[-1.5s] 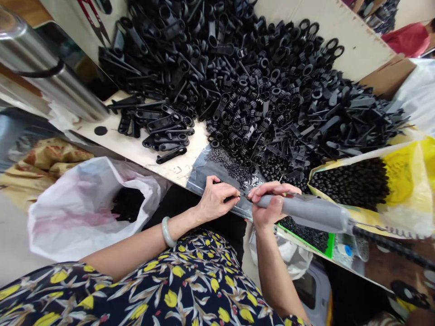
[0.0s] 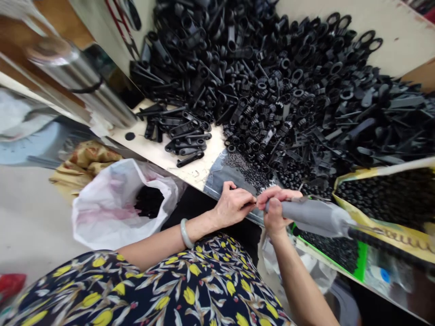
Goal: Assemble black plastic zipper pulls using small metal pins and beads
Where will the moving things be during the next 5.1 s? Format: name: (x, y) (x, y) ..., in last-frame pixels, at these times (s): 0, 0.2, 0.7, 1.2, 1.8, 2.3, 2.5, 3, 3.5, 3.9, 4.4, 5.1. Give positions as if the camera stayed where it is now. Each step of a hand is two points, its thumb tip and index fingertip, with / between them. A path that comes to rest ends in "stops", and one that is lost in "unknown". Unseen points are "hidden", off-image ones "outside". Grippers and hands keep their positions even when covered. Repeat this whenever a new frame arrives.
grey electric screwdriver: hidden hidden (366, 287) (420, 290) stops
assembled black plastic pull: (246, 203) (247, 199) (144, 202) hidden hidden hidden hidden hidden hidden hidden hidden hidden
black plastic ring-ended piece: (190, 158) (190, 158) (190, 158) (194, 159) (210, 159) (237, 176) (239, 180) (241, 183) (239, 184) (237, 183) (235, 182) (238, 187)
left hand: (254, 204)/(253, 207) (255, 204)/(254, 204) (154, 195)/(155, 190) (188, 166)/(187, 158) (216, 163)/(209, 167) (243, 179)/(241, 170) (240, 178)/(241, 173) (250, 186)/(245, 180) (247, 187)/(244, 184) (244, 186)/(243, 184) (243, 188)/(240, 181) (243, 194)/(245, 184)

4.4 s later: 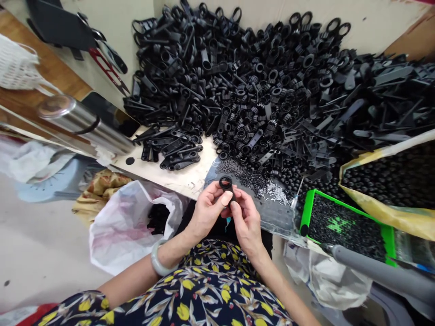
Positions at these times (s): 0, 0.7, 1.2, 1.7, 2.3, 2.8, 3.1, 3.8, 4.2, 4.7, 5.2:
black plastic ring-ended piece: (226, 188) (230, 193) (234, 198) (242, 202) (226, 206) (235, 195) (232, 194) (236, 195) stops
flat black plastic lever piece: (229, 198) (228, 200) (228, 205) (229, 208) (230, 212) (241, 196) (237, 196) (242, 197) stops
small black plastic bead: hidden hidden hidden hidden hidden hidden hidden hidden (280, 180) (249, 199) (249, 207)
left hand: (231, 193)/(230, 187) (233, 200)/(236, 189) (232, 212)/(240, 198) (232, 218)/(241, 209) (229, 217)/(230, 212) (233, 186)/(234, 185) (232, 157)/(236, 154) (287, 179)/(283, 187) (279, 183)/(281, 183) (249, 203)/(251, 197) (250, 212)/(252, 207)
right hand: (233, 203)/(233, 190) (231, 201)/(233, 185) (227, 208)/(225, 192) (230, 212)/(229, 195) (237, 209)/(227, 208) (242, 200)/(245, 196) (241, 203)/(240, 193) (303, 197)/(298, 194) (287, 190)/(287, 190) (264, 205)/(261, 202) (270, 214)/(266, 209)

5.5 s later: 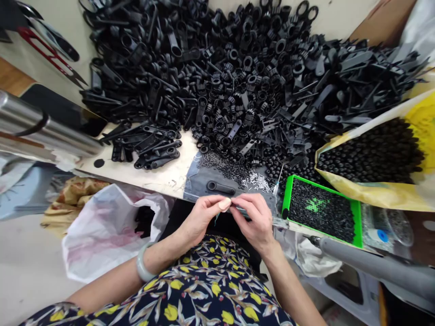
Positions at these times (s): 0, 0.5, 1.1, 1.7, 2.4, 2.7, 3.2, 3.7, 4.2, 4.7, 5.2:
grey electric screwdriver: (381, 266) (381, 266) (381, 266) (381, 266) (381, 266) (381, 266) (381, 266) (309, 197) (290, 189) (298, 197) (287, 197)
black plastic ring-ended piece: (220, 187) (223, 192) (225, 196) (224, 196) (230, 195) (229, 196) (232, 195) stops
small black plastic bead: (230, 203) (232, 191) (234, 190) (235, 190) (237, 190) hidden hidden hidden hidden hidden hidden
left hand: (231, 203)/(233, 208) (225, 197)/(231, 193) (232, 193)/(235, 190) (234, 193)/(235, 191) (235, 192)/(236, 191) (234, 192)/(236, 192) (235, 193)/(236, 193) (235, 192)/(235, 194) (235, 193)/(233, 196) (235, 193)/(235, 194) (236, 193)/(234, 192)
right hand: (234, 208)/(232, 203) (238, 196)/(236, 190) (237, 195)/(234, 192) (258, 190)/(255, 188) (245, 190)/(242, 189) (239, 193)/(231, 188) (289, 257)/(290, 237) (253, 190)/(267, 170) (249, 179)/(259, 179) (259, 186)/(268, 182) (255, 189)/(263, 187)

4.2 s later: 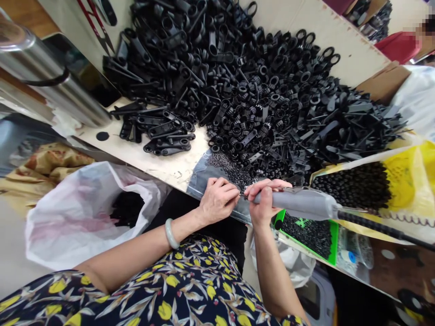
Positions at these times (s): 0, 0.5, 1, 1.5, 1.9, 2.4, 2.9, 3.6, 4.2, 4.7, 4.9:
grey electric screwdriver: (298, 202) (302, 210) (291, 209) (286, 208) (311, 214) (299, 211) (308, 208) (311, 209) (298, 205) (293, 201) (293, 199)
right hand: (265, 186)/(273, 187) (273, 194)/(280, 192) (266, 196)/(272, 196) (260, 195)/(267, 194) (281, 197)/(285, 192) (268, 196)/(274, 191) (278, 194)/(280, 189) (280, 194)/(282, 189) (264, 192)/(270, 187) (259, 188)/(266, 187) (260, 188)/(266, 186)

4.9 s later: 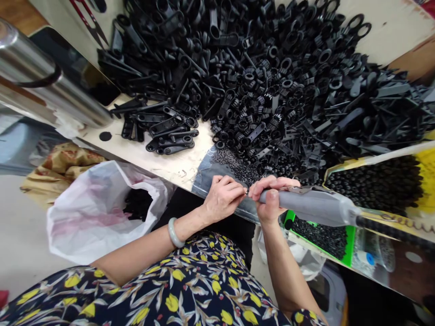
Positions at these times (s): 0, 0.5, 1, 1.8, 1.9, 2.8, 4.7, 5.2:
grey electric screwdriver: (310, 205) (312, 205) (311, 205) (335, 218) (330, 217) (323, 215) hidden (358, 264)
black plastic ring-ended piece: (238, 196) (238, 196) (239, 195) (240, 196) (240, 196) (239, 196) (237, 196) (125, 206)
left hand: (246, 194)/(243, 197) (246, 194)/(244, 197) (246, 194)/(244, 196) (249, 194)/(248, 194) (249, 194)/(248, 194) (248, 194)/(248, 194) (244, 196)/(241, 194) (134, 198)/(135, 188)
right hand: (271, 190)/(278, 187) (274, 192)/(279, 188) (274, 192)/(280, 185) (300, 200)/(300, 193) (294, 199)/(295, 193) (287, 198)/(289, 191) unknown

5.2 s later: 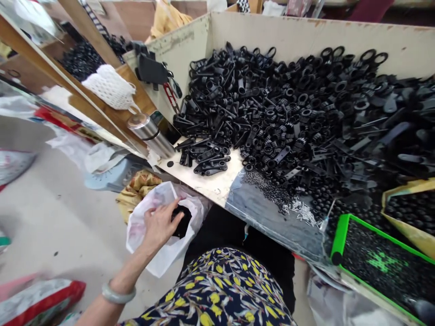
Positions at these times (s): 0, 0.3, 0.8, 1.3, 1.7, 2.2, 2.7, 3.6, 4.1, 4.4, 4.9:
black plastic ring-ended piece: (215, 170) (215, 170) (222, 170) (236, 174) (246, 176) (240, 182) (260, 202) (262, 207) (265, 216) (266, 219) (253, 204)
flat black plastic lever piece: hidden hidden hidden hidden (297, 178) (257, 196) (259, 210) (259, 218) (259, 222) (259, 225) (250, 212)
left hand: (183, 210)/(184, 202) (209, 179)/(210, 172) (220, 175)/(216, 178) (240, 181)/(243, 173) (240, 178)/(254, 182) (245, 179)/(243, 192) (257, 219)/(259, 206) (266, 213)/(266, 212) (267, 225)/(267, 221) (265, 232)/(270, 226) (259, 209)/(261, 206)

